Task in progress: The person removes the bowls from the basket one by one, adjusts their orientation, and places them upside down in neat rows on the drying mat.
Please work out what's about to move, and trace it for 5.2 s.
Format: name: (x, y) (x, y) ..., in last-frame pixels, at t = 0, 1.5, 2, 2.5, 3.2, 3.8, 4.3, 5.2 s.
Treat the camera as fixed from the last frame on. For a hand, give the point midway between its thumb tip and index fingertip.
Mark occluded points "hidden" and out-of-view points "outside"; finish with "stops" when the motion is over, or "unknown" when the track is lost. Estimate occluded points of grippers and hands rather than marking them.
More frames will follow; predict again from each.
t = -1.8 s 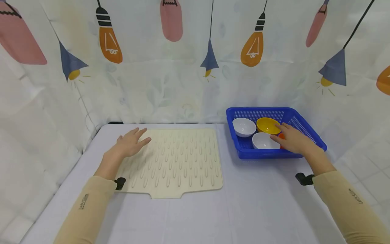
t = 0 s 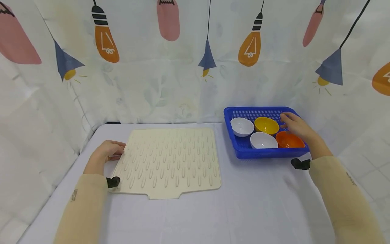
orange plastic bowl: (290, 141) (290, 141) (286, 141) (285, 141) (285, 141) (285, 137) (281, 133) (262, 126)
right hand: (278, 114) (287, 122) (288, 131) (290, 139) (291, 138) (291, 133) (286, 128) (265, 120)

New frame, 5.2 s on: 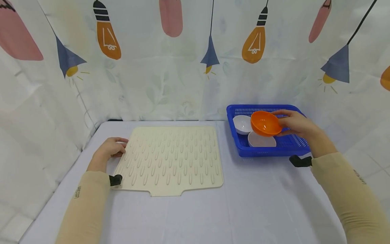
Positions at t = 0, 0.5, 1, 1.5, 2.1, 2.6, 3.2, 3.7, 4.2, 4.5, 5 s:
orange plastic bowl: (266, 124) (255, 126) (243, 127) (231, 130) (219, 135) (214, 136) (212, 138) (208, 141) (205, 144) stops
left hand: (117, 148) (117, 148) (117, 148) (118, 148) (118, 148) (122, 142) (145, 134) (166, 133) (180, 137) (184, 139) (185, 141)
right hand: (269, 118) (258, 120) (245, 123) (234, 125) (222, 130) (217, 132) (216, 134) (212, 136) (209, 139) stops

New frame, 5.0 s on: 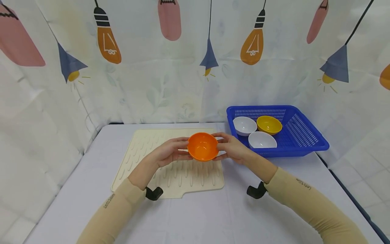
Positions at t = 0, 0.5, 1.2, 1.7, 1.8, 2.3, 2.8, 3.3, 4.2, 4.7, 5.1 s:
left hand: (185, 143) (185, 146) (185, 146) (186, 149) (187, 150) (190, 153) (191, 157) (189, 158) (191, 162) stops

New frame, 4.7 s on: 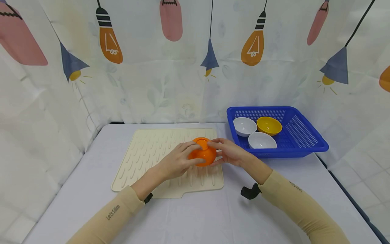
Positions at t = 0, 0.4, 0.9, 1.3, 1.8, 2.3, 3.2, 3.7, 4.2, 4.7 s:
orange plastic bowl: (202, 152) (202, 153) (202, 154) (202, 154) (201, 153) (200, 152) (199, 147) stops
left hand: (192, 163) (192, 164) (194, 164) (194, 156) (195, 154) (194, 154) (191, 149) (189, 147) stops
right hand: (203, 143) (202, 145) (202, 146) (202, 146) (202, 146) (201, 145) (201, 145) (200, 146) (199, 148) (196, 148)

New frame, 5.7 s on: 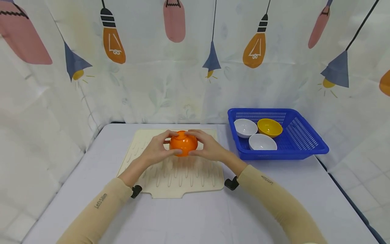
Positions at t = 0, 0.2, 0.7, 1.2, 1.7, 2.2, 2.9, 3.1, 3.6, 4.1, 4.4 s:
orange plastic bowl: (183, 144) (180, 143) (173, 144) (164, 142) (160, 142) stops
left hand: (174, 145) (170, 145) (161, 145) (153, 143) (150, 143) (147, 141) (147, 139) (147, 139) (148, 137) (139, 136) (135, 138)
right hand: (180, 144) (176, 144) (167, 143) (158, 141) (156, 140) (156, 140) (164, 146) (166, 147) (169, 148) (173, 150) (176, 152)

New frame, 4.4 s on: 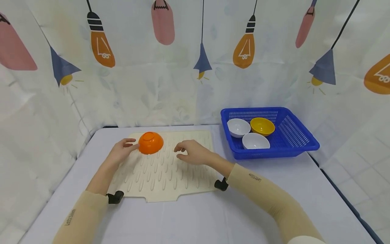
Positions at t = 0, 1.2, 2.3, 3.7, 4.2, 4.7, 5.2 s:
left hand: (127, 142) (112, 155) stops
right hand: (169, 155) (187, 148) (221, 121) (265, 118) (266, 120) (264, 127) (267, 127)

